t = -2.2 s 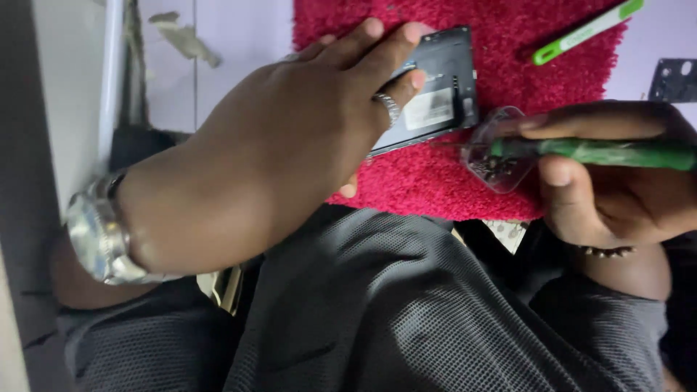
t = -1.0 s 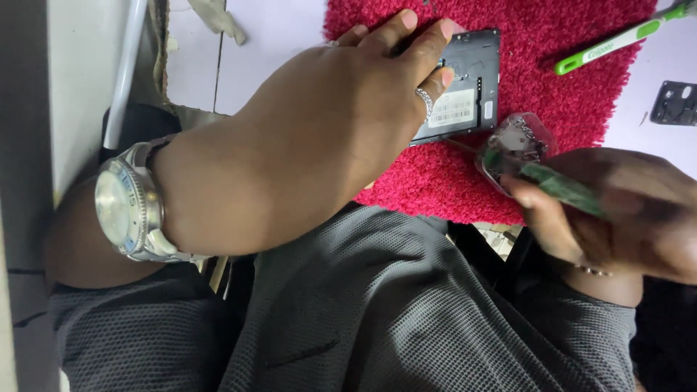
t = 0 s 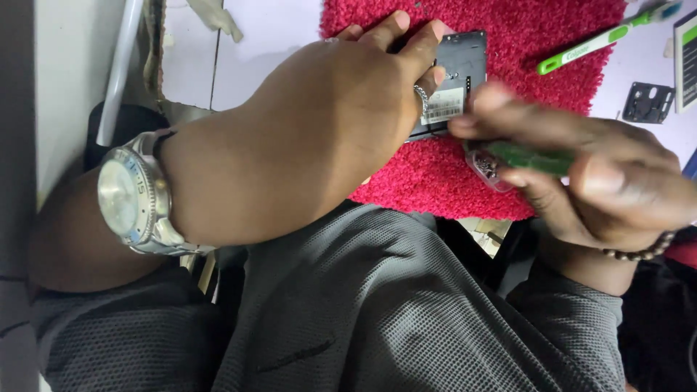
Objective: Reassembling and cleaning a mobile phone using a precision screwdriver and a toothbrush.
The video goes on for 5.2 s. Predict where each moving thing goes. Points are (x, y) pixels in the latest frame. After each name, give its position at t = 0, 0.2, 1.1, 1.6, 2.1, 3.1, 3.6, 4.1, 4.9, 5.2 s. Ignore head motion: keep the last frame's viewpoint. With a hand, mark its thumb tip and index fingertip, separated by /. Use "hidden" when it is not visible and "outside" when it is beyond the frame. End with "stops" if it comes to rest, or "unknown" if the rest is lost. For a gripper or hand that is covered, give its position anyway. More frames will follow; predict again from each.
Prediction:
green precision screwdriver: (528, 159) (521, 160) (537, 144) (625, 147) (620, 160) (586, 193) (582, 184) (607, 177) (616, 187) (617, 187)
black mobile phone: (427, 96) (428, 96) (421, 91) (438, 88) (384, 84) stops
left hand: (367, 110)/(422, 73) (359, 118)/(416, 78) (340, 116)/(416, 73) (382, 126)/(425, 70) (494, 163)/(505, 101) (498, 196)/(485, 103) (494, 196)/(483, 101) (511, 200)/(505, 107) (514, 146)/(496, 156) (511, 146)/(498, 155)
right hand: (531, 180)/(544, 147) (458, 189)/(521, 172) (465, 148)/(524, 120) outside/(629, 133) (598, 145)/(631, 121) (565, 180)/(568, 171) (578, 179)/(586, 168) (634, 179)/(585, 198) (649, 205)/(604, 193) (641, 203)/(599, 188)

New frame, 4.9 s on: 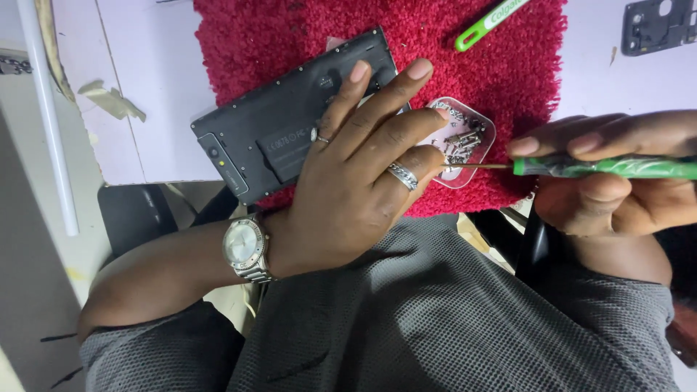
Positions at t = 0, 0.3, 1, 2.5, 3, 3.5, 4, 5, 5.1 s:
green precision screwdriver: (594, 167) (593, 168) (592, 167) (448, 137) (411, 189) (420, 168) (450, 163) (402, 166) (388, 174)
black mobile phone: (300, 118) (300, 118) (300, 118) (331, 122) stops
left hand: (447, 150)/(429, 164) (444, 150)/(431, 163) (461, 181)/(440, 150) (324, 96)/(319, 92) (314, 93)/(322, 95) (318, 90)/(318, 96) (302, 95)/(321, 89) (320, 88)/(313, 90) (331, 88)/(321, 83)
right hand: (625, 191)/(591, 170) (611, 190)/(583, 166) (611, 183)/(578, 170) (428, 139)/(432, 122) (429, 207)/(387, 153) (434, 163)/(406, 130) (433, 195)/(535, 183) (374, 215)/(431, 168) (364, 215)/(395, 169)

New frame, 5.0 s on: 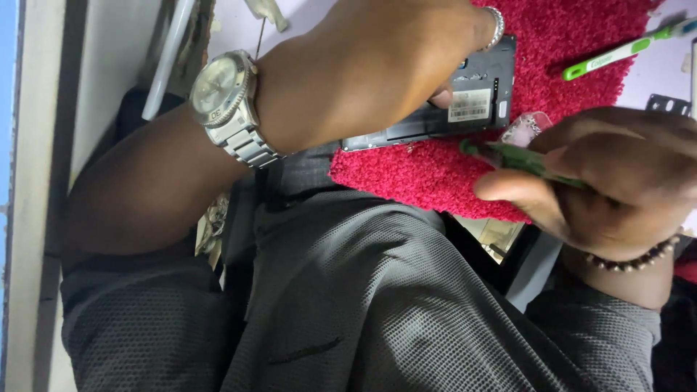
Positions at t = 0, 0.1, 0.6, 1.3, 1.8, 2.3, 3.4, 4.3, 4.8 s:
green precision screwdriver: (521, 159) (526, 159) (515, 169) (644, 180) (605, 186) (592, 186) (596, 187) (593, 189) (618, 187)
black mobile phone: (439, 109) (438, 111) (436, 110) (401, 92) stops
left hand: (440, 81)/(445, 79) (450, 84)/(449, 77) (440, 97)/(461, 63) (476, 230)/(575, 133) (477, 201)/(566, 92) (474, 199)/(551, 106) (474, 198)/(555, 107) stops
right hand: (486, 194)/(536, 169) (496, 187)/(522, 158) (472, 189)/(469, 162) (597, 179)/(584, 172) (583, 177)/(547, 176) (565, 183)/(535, 168) (579, 174)/(540, 170) (571, 179)/(533, 166) (590, 177)/(556, 173)

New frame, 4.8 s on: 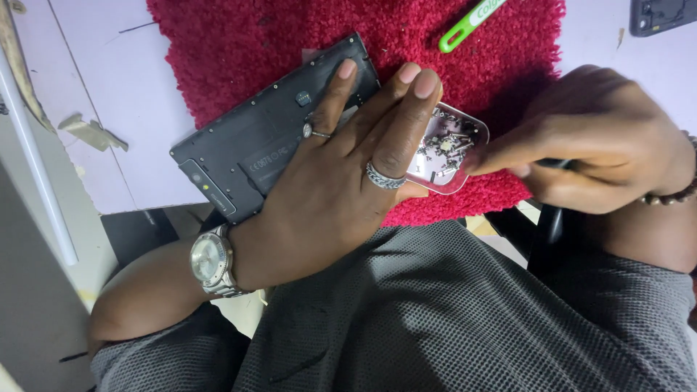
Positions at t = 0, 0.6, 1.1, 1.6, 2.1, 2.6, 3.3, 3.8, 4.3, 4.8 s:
green precision screwdriver: (555, 163) (617, 144) (589, 123) (582, 122) (571, 112) (583, 128) (595, 158) (592, 159) (590, 163) (582, 170)
left hand: (418, 189)/(431, 94) (408, 151)/(422, 157) (419, 154)/(410, 170) (416, 153)/(407, 169) (418, 154)/(408, 169) (414, 162)/(432, 108) (431, 185)/(411, 179) (425, 168)/(411, 172) (425, 171)/(410, 175) (430, 172)/(404, 176)
right hand: (514, 159)/(475, 162) (654, 156)/(595, 132) (596, 152)/(583, 120) (573, 121)/(610, 82) (568, 112)/(625, 64) (604, 128)/(653, 77) (646, 183)/(576, 138) (644, 187)/(582, 146) (651, 186)/(683, 141) (629, 192)/(682, 158)

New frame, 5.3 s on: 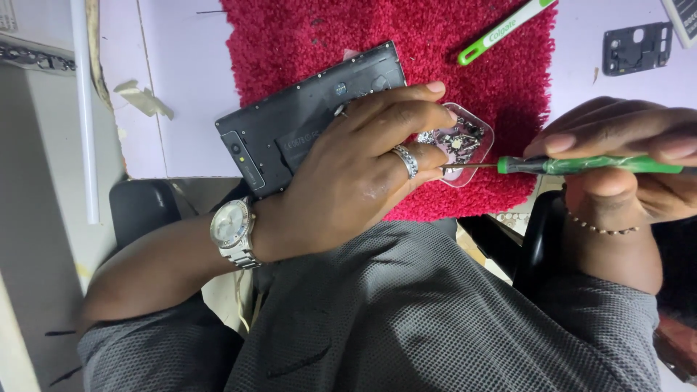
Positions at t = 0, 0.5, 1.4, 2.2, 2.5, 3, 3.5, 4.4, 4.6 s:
green precision screwdriver: (577, 164) (576, 165) (558, 174) (502, 193) (459, 207) (411, 188) (410, 179) (363, 174) (339, 189)
black mobile phone: (308, 120) (308, 120) (308, 120) (332, 119) (338, 121) (342, 118) (338, 122) stops
left hand: (447, 161)/(433, 160) (446, 166)/(440, 160) (414, 134)/(408, 113) (329, 140)/(292, 100) (337, 122)/(316, 87) (350, 112)/(323, 66) (345, 110)/(327, 64) (343, 104)/(327, 73) (351, 115)/(327, 75)
right hand: (616, 180)/(658, 150) (614, 183)/(659, 156) (600, 194)/(636, 166) (491, 200)/(531, 189) (466, 217)/(510, 207) (410, 182)/(463, 173) (398, 174)/(443, 171) (321, 206)/(396, 186) (328, 220)/(351, 201)

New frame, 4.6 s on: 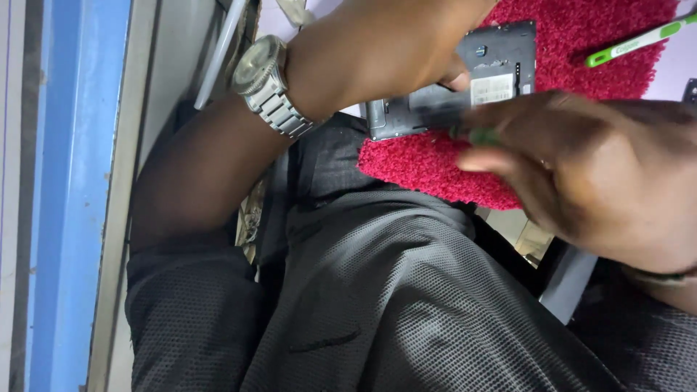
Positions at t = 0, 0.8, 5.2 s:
green precision screwdriver: (479, 136) (488, 131) outside
black mobile phone: (449, 93) (451, 88) outside
left hand: (462, 86)/(461, 39) (461, 84)/(471, 23) (602, 35)/(675, 9)
right hand: (457, 165)/(484, 152) (451, 164)/(527, 146) unknown

